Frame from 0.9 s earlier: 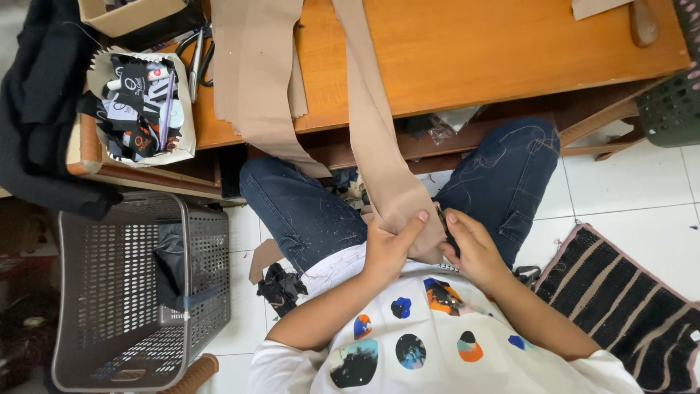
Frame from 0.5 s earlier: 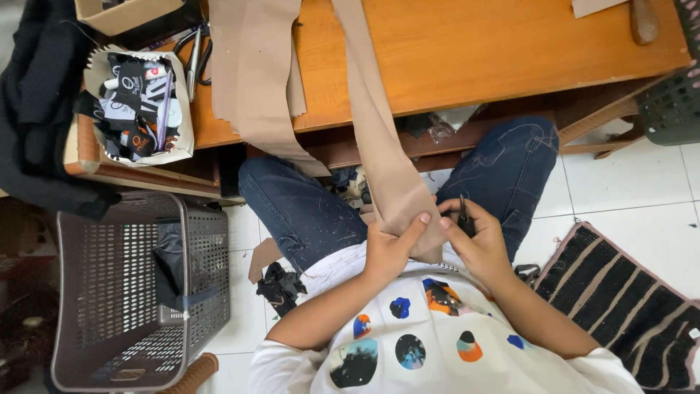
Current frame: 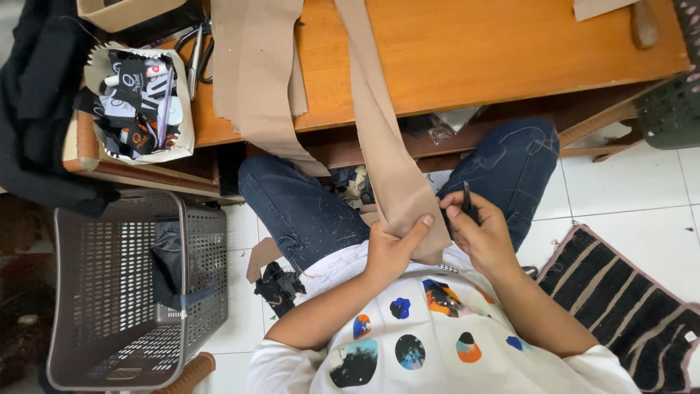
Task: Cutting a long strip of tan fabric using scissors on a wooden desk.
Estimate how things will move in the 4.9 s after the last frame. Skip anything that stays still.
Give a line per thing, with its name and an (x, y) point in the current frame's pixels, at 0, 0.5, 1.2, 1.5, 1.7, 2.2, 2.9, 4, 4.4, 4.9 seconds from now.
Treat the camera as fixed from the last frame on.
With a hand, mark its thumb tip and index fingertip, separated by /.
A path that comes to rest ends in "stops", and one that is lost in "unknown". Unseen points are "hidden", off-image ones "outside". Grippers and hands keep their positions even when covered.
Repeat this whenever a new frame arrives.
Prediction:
long tan fabric strip: (383, 148) (383, 147) (403, 144) (408, 141) (406, 136) (388, 145) (383, 147) (385, 142) stops
small black thread snips: (468, 205) (482, 191) (511, 186) (498, 196) (492, 203) (486, 203) (467, 207) (467, 233) (456, 228) (453, 226)
left hand: (436, 217)/(427, 208) (433, 219)/(425, 211) (449, 250)/(450, 225) (423, 200)/(427, 192) (433, 181)/(447, 160) (431, 208)/(423, 194) (429, 207)/(422, 198) (435, 205)/(425, 187) stops
right hand: (449, 208)/(445, 204) (462, 189)/(458, 188) (508, 172)/(502, 173) (492, 185)/(485, 187) (485, 191)/(478, 192) (462, 200)/(465, 191) (438, 214)/(439, 210) (482, 217)/(448, 223) (461, 214)/(444, 230) (456, 210)/(443, 229)

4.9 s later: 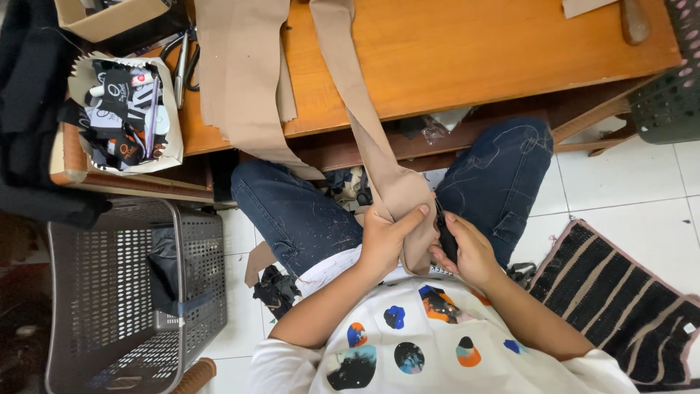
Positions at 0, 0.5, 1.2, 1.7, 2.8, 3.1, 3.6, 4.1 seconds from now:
long tan fabric strip: (372, 142) (372, 142) (373, 143) (374, 142) (366, 153) (355, 148) (367, 162) (317, 141)
small black thread snips: (445, 230) (442, 228) (442, 228) (442, 229) (455, 227) (448, 237) (440, 305) (432, 263)
left hand: (430, 209)/(415, 190) (430, 207)/(416, 190) (439, 208)/(423, 191) (438, 211)/(423, 193) (374, 187)/(374, 161) (365, 169)/(375, 141) (375, 149)/(374, 123) outside
right hand: (448, 214)/(435, 233) (446, 212)/(434, 232) (445, 211)/(433, 237) (447, 208)/(430, 236) (427, 236)/(428, 227) (415, 252)/(423, 247) (416, 322)/(421, 321) (419, 274)/(419, 273)

